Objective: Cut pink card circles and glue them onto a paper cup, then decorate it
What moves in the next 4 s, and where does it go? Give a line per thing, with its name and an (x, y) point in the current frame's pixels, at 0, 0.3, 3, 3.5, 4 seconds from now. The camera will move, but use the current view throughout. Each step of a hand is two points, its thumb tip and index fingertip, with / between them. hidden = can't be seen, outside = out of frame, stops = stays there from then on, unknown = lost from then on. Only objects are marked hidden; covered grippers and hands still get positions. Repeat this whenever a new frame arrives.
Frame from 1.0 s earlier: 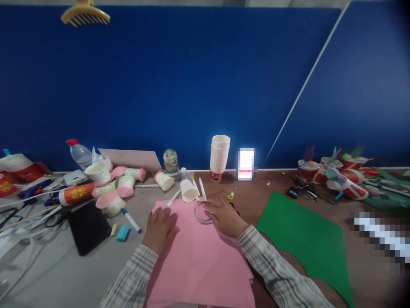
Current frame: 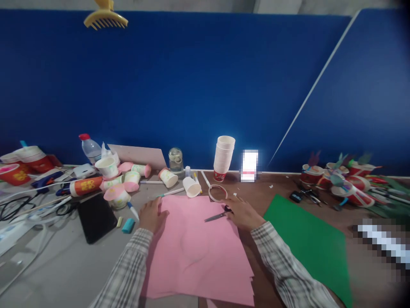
black-handled scissors: (222, 215) (222, 215) (206, 207) (199, 207) (193, 207)
large pink card sheet: (197, 248) (197, 245) hidden hidden (147, 201)
right hand: (227, 214)/(219, 201) (233, 216)/(224, 209) (207, 214)/(202, 207) unknown

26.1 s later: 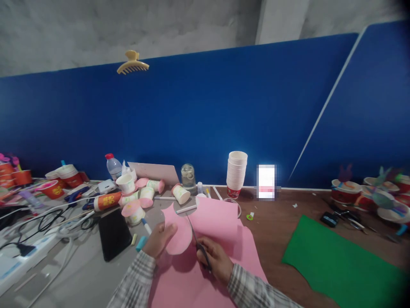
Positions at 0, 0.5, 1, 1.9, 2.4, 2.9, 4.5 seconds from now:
black-handled scissors: (197, 244) (202, 234) (200, 238) (201, 238) (201, 238) (200, 238) (200, 241)
large pink card sheet: hidden hidden (220, 219) (220, 221) (219, 221) (215, 223) (211, 225)
round pink card cutout: hidden hidden (183, 221) (184, 223) (183, 222) (182, 222) (174, 218)
right hand: (194, 251)/(195, 248) (197, 240)/(197, 239) (195, 242)/(195, 240) (195, 243)/(195, 242) (196, 243)/(196, 241) (196, 246)/(195, 241) (195, 248)/(195, 244)

